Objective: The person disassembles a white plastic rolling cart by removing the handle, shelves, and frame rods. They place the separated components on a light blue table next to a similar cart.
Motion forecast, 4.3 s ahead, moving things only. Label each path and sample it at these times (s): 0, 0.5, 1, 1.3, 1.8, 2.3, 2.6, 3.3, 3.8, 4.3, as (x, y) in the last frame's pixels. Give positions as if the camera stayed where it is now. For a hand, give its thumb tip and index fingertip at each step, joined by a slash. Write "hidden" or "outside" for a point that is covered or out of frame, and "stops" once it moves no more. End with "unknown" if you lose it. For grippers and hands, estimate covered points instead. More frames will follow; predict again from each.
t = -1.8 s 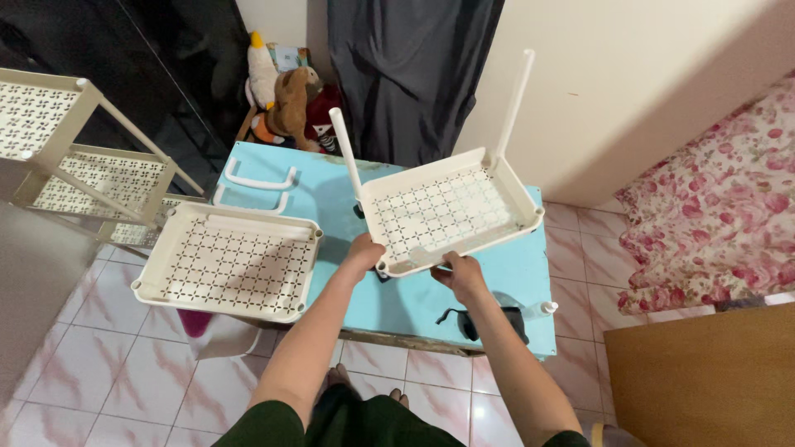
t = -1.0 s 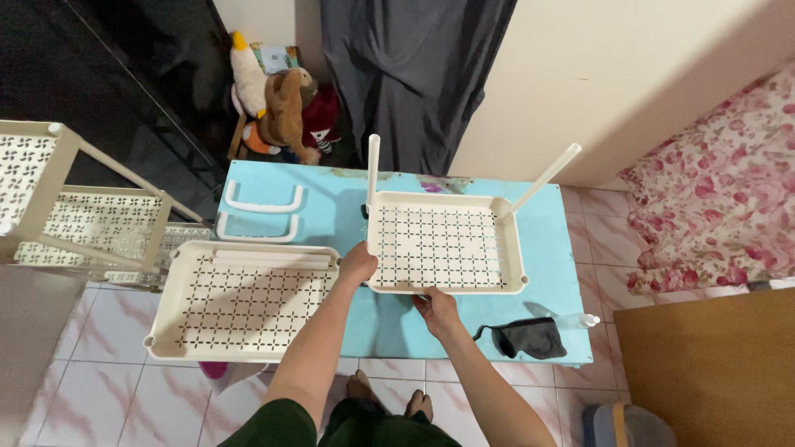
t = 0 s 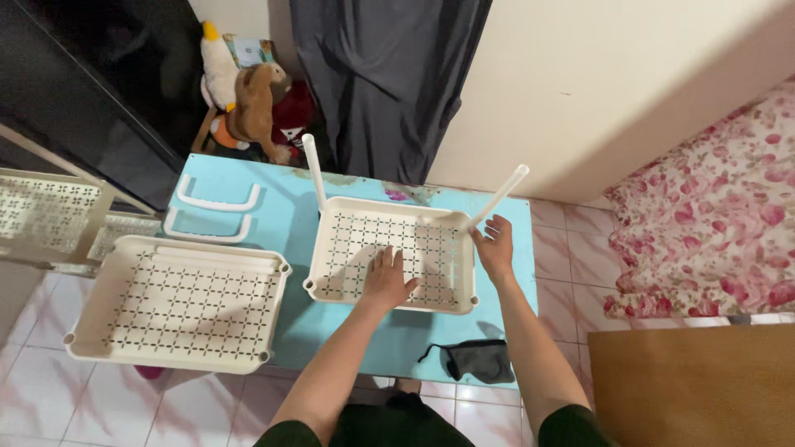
white perforated tray with caster wheels: (393, 256) (398, 260) (395, 262) (395, 262) (395, 262) (397, 259) (397, 260) (395, 272) stops
white plastic rod: (498, 199) (501, 197) (505, 200) (506, 199) (505, 193) (499, 198) (517, 180) (404, 244) (243, 294) (153, 304)
left hand: (419, 280)/(397, 249) (470, 272)/(446, 236) (469, 274)/(446, 237) (470, 274)/(447, 236) (470, 273)/(447, 236) (472, 272)/(449, 234) (471, 274)/(449, 236) (377, 229)/(362, 209) (213, 268)/(208, 259) (145, 290)/(139, 285)
right hand: (472, 229)/(494, 219) (475, 202)/(476, 215) (479, 203)/(478, 219) (476, 203)/(477, 219) (473, 204)/(477, 219) (472, 204)/(478, 218) (479, 193)/(485, 209) (427, 256)/(434, 255) (338, 296)/(344, 285) (252, 308)/(265, 290)

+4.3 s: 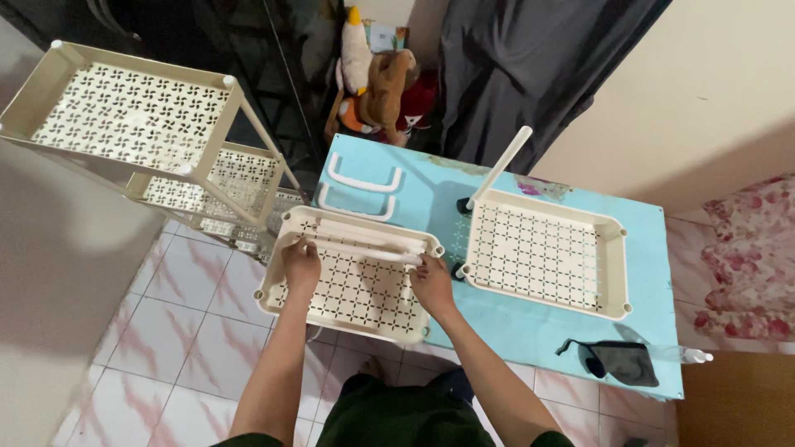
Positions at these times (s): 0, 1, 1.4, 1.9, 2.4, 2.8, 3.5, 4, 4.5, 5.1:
white plastic rod: (363, 252) (369, 245) (392, 256) (355, 286) stops
white plastic rod: (501, 165) (501, 165) (501, 165) (503, 166) (498, 164) (496, 161) (523, 151) (456, 234) (407, 272) (371, 262)
left hand: (313, 242)/(307, 236) (330, 245)/(316, 230) (390, 243)/(379, 226) (489, 203)/(472, 182) (509, 175)/(495, 185) (503, 171)/(493, 186) (513, 174)/(503, 180) (439, 241)/(416, 242) (371, 277)/(363, 258) (325, 268)/(315, 248)
right hand: (412, 271)/(422, 256) (399, 275)/(423, 256) (482, 255)/(485, 243) (483, 226)/(495, 208) (479, 230)/(494, 208) (478, 229)/(492, 209) (478, 229)/(493, 208) (506, 231)/(496, 220) (449, 280)/(449, 269) (419, 280)/(421, 267)

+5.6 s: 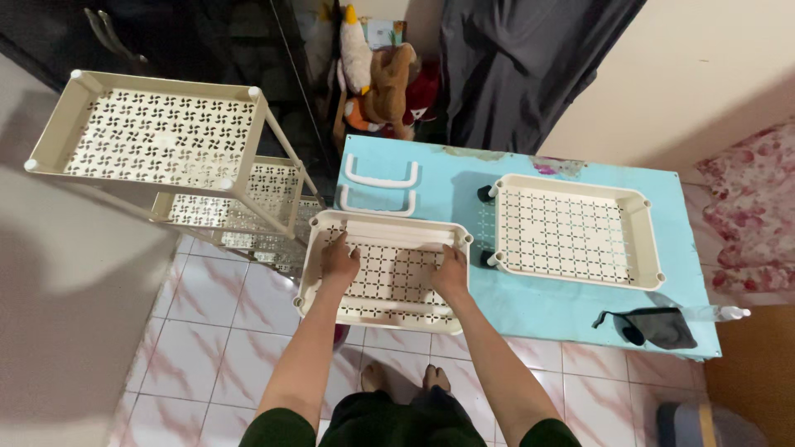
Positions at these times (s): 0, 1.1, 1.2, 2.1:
white plastic rod: (391, 305) (389, 246) (392, 244) (407, 251)
left hand: (358, 250)/(345, 231) (351, 255)/(339, 235) (351, 250)/(342, 235) (390, 261)/(366, 239)
right hand: (431, 265)/(446, 244) (441, 262)/(442, 250) (440, 258)/(442, 247) (487, 257)/(493, 242)

